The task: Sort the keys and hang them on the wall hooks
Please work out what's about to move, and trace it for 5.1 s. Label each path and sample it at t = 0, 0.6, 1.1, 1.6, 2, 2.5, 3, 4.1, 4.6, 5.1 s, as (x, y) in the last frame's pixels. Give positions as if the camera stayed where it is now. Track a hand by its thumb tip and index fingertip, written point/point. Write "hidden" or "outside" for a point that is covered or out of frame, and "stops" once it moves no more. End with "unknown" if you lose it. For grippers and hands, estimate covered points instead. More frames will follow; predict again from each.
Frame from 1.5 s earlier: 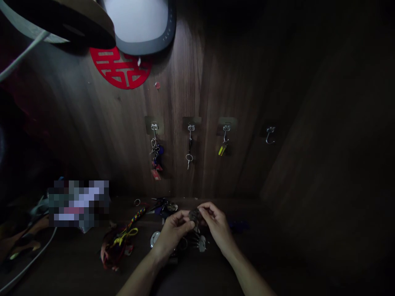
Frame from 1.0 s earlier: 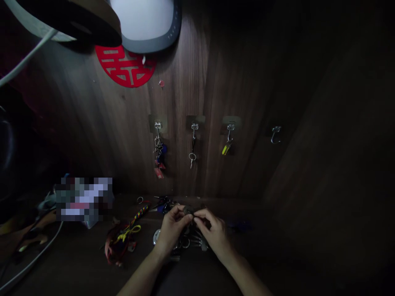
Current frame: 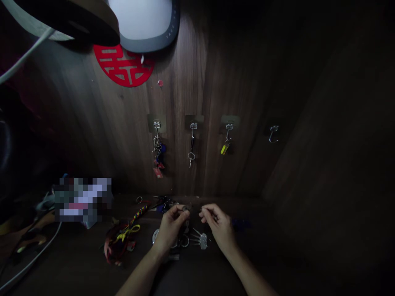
small dark key on a ring: (187, 213) (190, 215) (191, 215) (207, 204) (219, 187) (235, 157) (233, 147) (227, 151) stops
left hand: (191, 212)/(188, 212) (196, 215)/(194, 222) (194, 213)/(192, 221) (190, 215)/(192, 214) (190, 226)/(195, 227) stops
right hand: (203, 209)/(202, 211) (202, 211)/(199, 208) (199, 217)/(196, 220) (211, 203)/(210, 205) (226, 183)/(224, 185) (239, 146)/(235, 148) (235, 135)/(230, 138) (225, 194)/(221, 190) (209, 211)/(200, 202) (202, 216)/(200, 215)

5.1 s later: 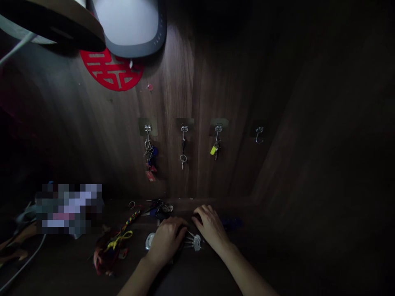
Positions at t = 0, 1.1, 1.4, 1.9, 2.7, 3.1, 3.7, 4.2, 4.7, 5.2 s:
dull metal keys on a ring: hidden (189, 215) (188, 218) (184, 217) (187, 217) (187, 216) (184, 219) (188, 217) (201, 204) (218, 174)
left hand: (184, 228)/(189, 228) (188, 223)/(188, 211) (184, 218)/(186, 217) (184, 214)/(183, 215) (184, 217)/(187, 218) (187, 217)/(187, 223) (186, 214)/(184, 224) (185, 215)/(191, 212) (180, 211)/(184, 211) (189, 232)/(194, 234)
right hand: (195, 217)/(193, 216) (188, 224)/(188, 210) (189, 221)/(189, 211) (187, 223)/(188, 215) (191, 216)/(191, 219) (191, 214)/(191, 216) (195, 215)/(191, 213) (192, 219)/(191, 219) (204, 205)/(203, 207) (221, 173)/(220, 174)

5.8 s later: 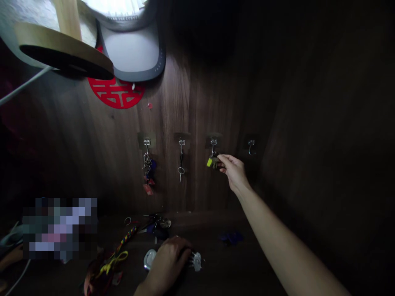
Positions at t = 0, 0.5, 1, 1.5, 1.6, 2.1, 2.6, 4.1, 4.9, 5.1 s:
brass keys on a ring: (165, 224) (165, 224) (165, 224) (165, 224) hidden hidden hidden (190, 237) (187, 235) (186, 234)
left hand: (187, 250)/(193, 253) (188, 249)/(194, 252) (188, 250)/(193, 253) (181, 237)/(186, 237) (175, 234)/(179, 230) (174, 237)/(175, 224) (178, 237)/(184, 228) (193, 242)/(191, 225) (190, 236)/(184, 232) (191, 238)/(184, 232)
right hand: (218, 155)/(218, 157) (217, 165)/(217, 168) (214, 196)/(213, 199) (200, 227)/(200, 233) (198, 230)/(197, 237) (196, 236)/(194, 243) (197, 235)/(195, 241) (195, 229)/(194, 236) (187, 247)/(190, 241) (192, 240)/(192, 240)

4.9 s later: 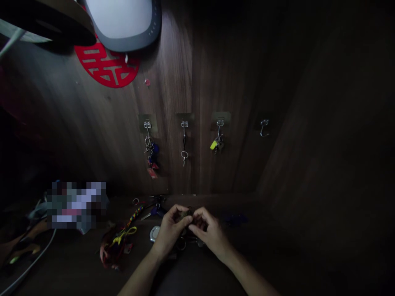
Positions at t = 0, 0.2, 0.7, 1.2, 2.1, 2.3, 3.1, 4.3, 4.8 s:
brass keys on a ring: (190, 215) (189, 215) (187, 216) (192, 218) (216, 181) (219, 160) (218, 148) stops
left hand: (193, 217)/(187, 212) (194, 218)/(187, 213) (193, 217)/(191, 212) (196, 220)/(193, 219) (186, 218)/(190, 212) (187, 222)/(192, 219) (186, 224)/(192, 222) (179, 217)/(185, 216) (161, 205)/(166, 201)
right hand: (190, 226)/(193, 221) (195, 220)/(195, 220) (200, 212)/(199, 213) (200, 216)/(196, 218) (218, 173)/(220, 176) (223, 149)/(225, 153) (223, 143)/(227, 144) (209, 214)/(206, 214) (202, 245)/(198, 234)

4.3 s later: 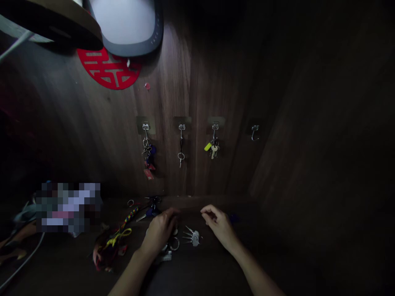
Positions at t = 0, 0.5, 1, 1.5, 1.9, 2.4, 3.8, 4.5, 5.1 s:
bunch of silver keys: (193, 238) (193, 238) (193, 227) (192, 226) (195, 222) (189, 215) (188, 214) (191, 217) (206, 213)
left hand: (175, 217)/(181, 216) (157, 205)/(162, 201) (186, 224)/(192, 223) (192, 233)/(192, 224) (193, 222)/(197, 225) (190, 214)/(193, 218) (189, 214)/(191, 217) (193, 218)/(193, 224) (188, 216)/(187, 211)
right hand: (204, 214)/(201, 214) (197, 243)/(193, 233) (202, 224)/(197, 226) (195, 219)/(195, 224) (200, 211)/(198, 214) (193, 226)/(193, 212) (202, 211)/(202, 216) (199, 217)/(196, 220) (211, 206)/(210, 209)

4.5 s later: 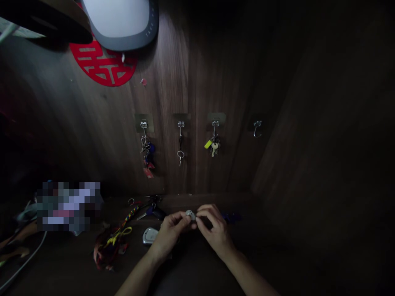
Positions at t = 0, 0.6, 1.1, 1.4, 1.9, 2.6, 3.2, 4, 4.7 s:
bunch of silver keys: (191, 216) (207, 212) (218, 197) (221, 167) (215, 146) stops
key bunch with large silver fob: (151, 237) (151, 237) (151, 237) (151, 237) (151, 237) (151, 237) (151, 237) (151, 237) (168, 252)
left hand: (193, 218)/(193, 223) (188, 215)/(187, 210) (186, 227)/(192, 225) (185, 229)/(192, 228) (185, 228)/(192, 227) (186, 228)/(191, 227) (187, 229)/(193, 229) (212, 260)/(223, 258) (162, 245)/(167, 246)
right hand: (199, 217)/(196, 219) (211, 205)/(210, 208) (223, 186)/(222, 190) (226, 153)/(225, 158) (220, 133)/(221, 136) (220, 155)/(215, 154) (223, 194)/(217, 194) (208, 217)/(201, 219) (207, 219)/(200, 222)

